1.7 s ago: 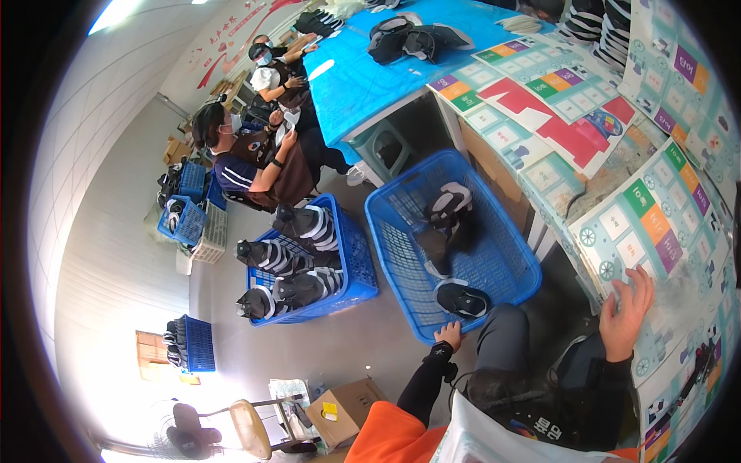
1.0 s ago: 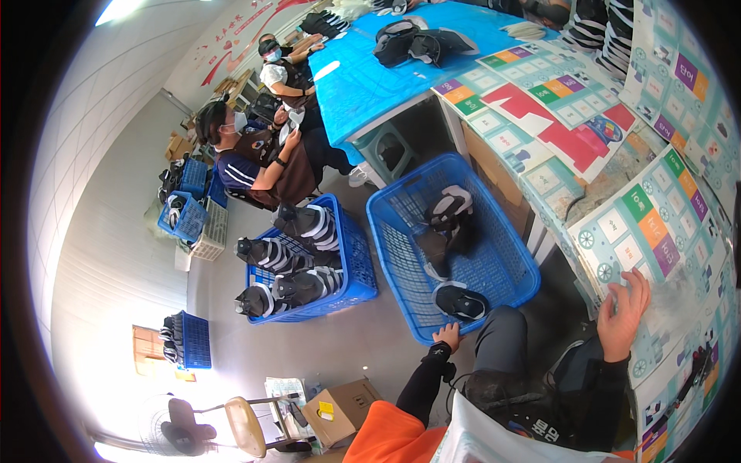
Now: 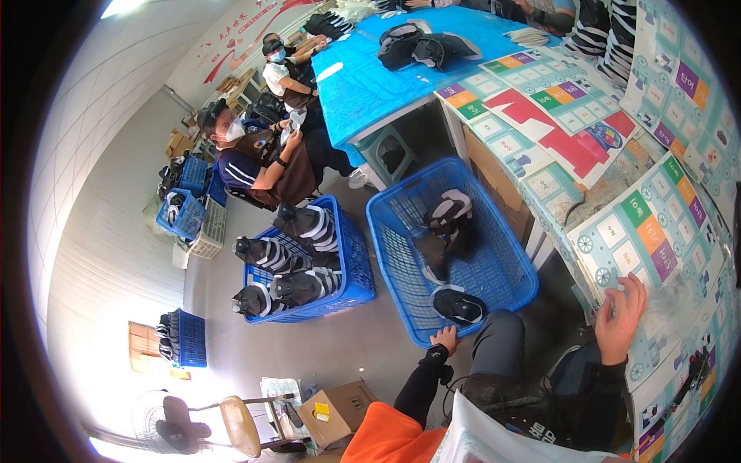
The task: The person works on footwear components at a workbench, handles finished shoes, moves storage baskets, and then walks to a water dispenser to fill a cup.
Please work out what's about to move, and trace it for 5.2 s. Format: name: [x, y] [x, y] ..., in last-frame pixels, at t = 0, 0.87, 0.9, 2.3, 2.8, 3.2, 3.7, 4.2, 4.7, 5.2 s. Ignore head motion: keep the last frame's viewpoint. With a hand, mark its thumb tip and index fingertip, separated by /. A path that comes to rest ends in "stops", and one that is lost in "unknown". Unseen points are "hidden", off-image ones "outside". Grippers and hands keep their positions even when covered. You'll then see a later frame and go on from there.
black and grey shoe upper: [459, 306] [459, 306] [459, 306] [461, 303] [456, 300] [467, 268] [505, 368] [509, 378] [515, 387] [550, 345]
left hand: [462, 339]/[454, 327] [463, 340]/[455, 329] [462, 340]/[454, 330] [463, 329]/[457, 325] [455, 316]/[450, 310] [451, 270]/[447, 259] [489, 351]/[496, 327] [495, 336]/[494, 333] [509, 335]/[512, 336] [487, 353]/[484, 306]
right hand: [613, 304]/[613, 294] [614, 305]/[615, 296] [613, 306]/[613, 297] [616, 316]/[612, 299] [613, 313]/[611, 295] [567, 344]/[580, 314] [534, 341]/[540, 323] [543, 341]/[544, 338] [526, 373]/[535, 343] [617, 335]/[630, 308]

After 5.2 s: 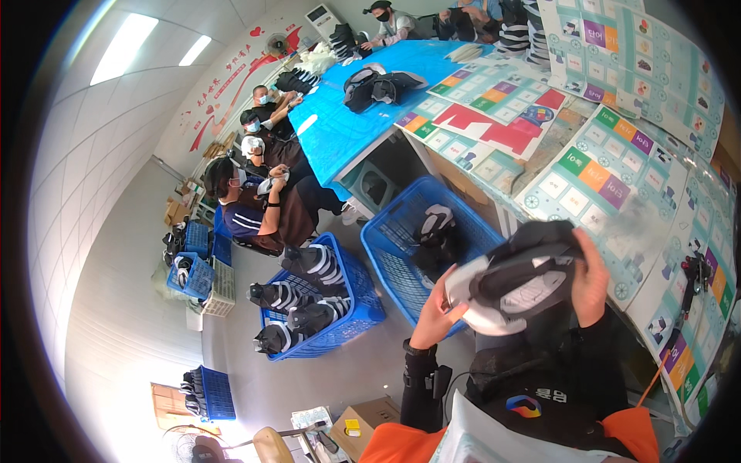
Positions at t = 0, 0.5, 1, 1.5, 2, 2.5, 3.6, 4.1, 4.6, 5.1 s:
black and grey shoe upper: [515, 279] [577, 203] [619, 194] [632, 205] [633, 208] [633, 211] [633, 211] [586, 195] [361, 32] hidden
black and red spray gun with hose: [696, 273] [698, 268] [706, 264] [645, 250] [643, 248] [628, 249] [639, 256] [672, 260] [692, 267] [692, 267]
left hand: [469, 304]/[457, 269] [563, 186]/[543, 189] [619, 170]/[607, 171] [636, 180]/[623, 171] [638, 193]/[624, 179] [646, 199]/[618, 186] [647, 199]/[624, 184] [555, 166]/[541, 168] [338, 72]/[331, 75] [475, 314]/[474, 298]
right hand: [582, 261]/[580, 232] [691, 286]/[706, 266] [701, 280]/[706, 277] [635, 271]/[636, 264] [640, 262]/[636, 261] [623, 261]/[623, 256] [638, 268]/[638, 268] [668, 271]/[672, 261] [622, 252]/[627, 234] [576, 246]/[573, 232]

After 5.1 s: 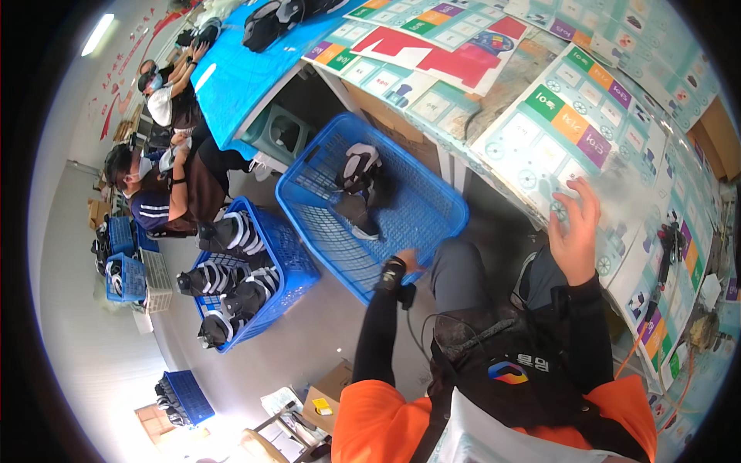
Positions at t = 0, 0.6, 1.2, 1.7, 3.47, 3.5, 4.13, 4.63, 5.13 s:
blue plastic basket: [370, 208] [360, 234] [363, 306] stops
black and grey shoe upper: [359, 168] [359, 168] [359, 168] [403, 248] [494, 337] [493, 337] [488, 339] [498, 224] [581, 103]
left hand: [423, 268]/[419, 249] [386, 322]/[390, 316] [405, 299]/[404, 294] [433, 274]/[432, 271] [441, 305]/[445, 291] [440, 304]/[444, 290] [445, 285]/[448, 272] [439, 279]/[426, 247] [597, 170]/[586, 158]
right hand: [558, 215]/[558, 200] [562, 227]/[559, 213] [567, 225]/[561, 214] [567, 244]/[564, 231] [493, 297]/[490, 287] [492, 294]/[490, 285] [483, 302]/[468, 287] [572, 198]/[572, 179] unknown

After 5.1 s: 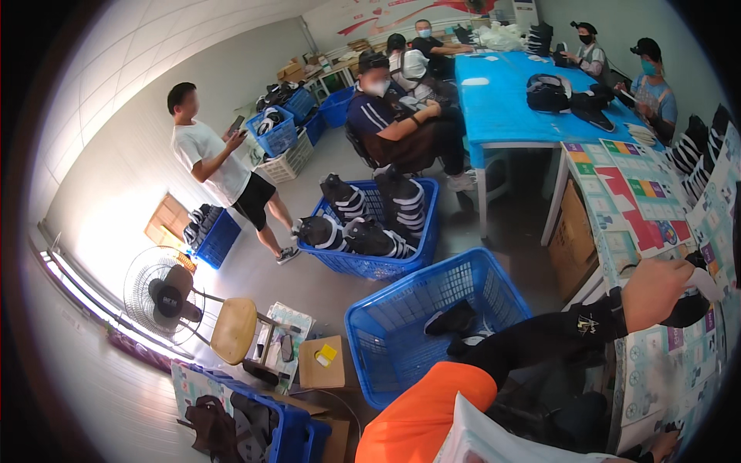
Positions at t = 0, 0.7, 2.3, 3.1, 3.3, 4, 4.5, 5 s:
black and grey shoe upper: [685, 295] [650, 321] [618, 310] [592, 313] [612, 318] [694, 326] [689, 350] [686, 346]
black and red spray gun with hose: hidden [672, 437] hidden [684, 395] [684, 395] [674, 436] [672, 384] [675, 378]
left hand: [679, 289]/[678, 279] [639, 315]/[645, 298] [592, 287]/[594, 278] [573, 293]/[574, 282] [587, 295]/[591, 285] [713, 307]/[712, 299] [705, 341]/[705, 332] [705, 334]/[705, 324]

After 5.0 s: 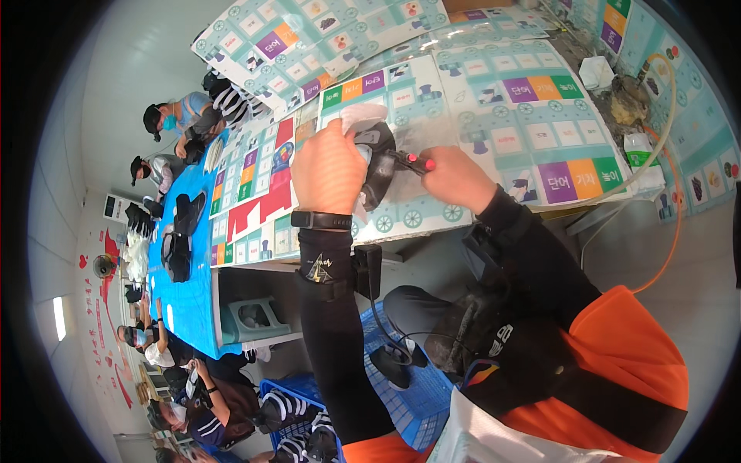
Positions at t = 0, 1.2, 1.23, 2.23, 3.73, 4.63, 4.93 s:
black and grey shoe upper: [372, 156] [373, 160] [373, 160] [155, 258] hidden hidden hidden
black and grey shoe upper: [408, 353] [408, 353] [408, 353] [408, 353] [423, 339] [345, 338] [393, 314]
black and red spray gun with hose: [412, 162] [419, 160] [419, 160] [483, 116] stops
left hand: [351, 134]/[341, 134] [354, 140]/[344, 143] [353, 140]/[344, 143] [157, 308]/[165, 295] [433, 352]/[432, 352] [354, 368]/[346, 355] [389, 347]/[376, 332]
right hand: [429, 174]/[427, 173] [435, 170]/[434, 170] [436, 170]/[436, 170] [450, 154]/[439, 131] [395, 255]/[384, 259] [346, 307]/[319, 298] [383, 289]/[363, 285]

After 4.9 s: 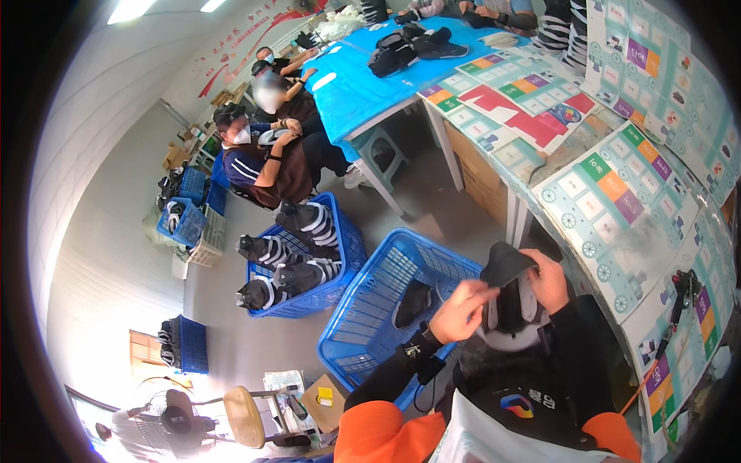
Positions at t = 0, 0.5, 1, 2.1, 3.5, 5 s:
black and grey shoe upper: [509, 296] [512, 299] [514, 325] [588, 182] [657, 210] [650, 202]
black and red spray gun with hose: [685, 288] [685, 288] [685, 288] [683, 281] [645, 243] [637, 242]
left hand: [480, 309]/[493, 292] [488, 309]/[489, 301] [503, 308]/[508, 311] [574, 148]/[562, 142] [647, 193]/[640, 179] [642, 190]/[636, 175]
right hand: [525, 275]/[520, 255] [532, 308]/[534, 292] [541, 307]/[543, 310] [672, 304]/[688, 297] [628, 251]/[628, 246] [625, 255]/[623, 248]

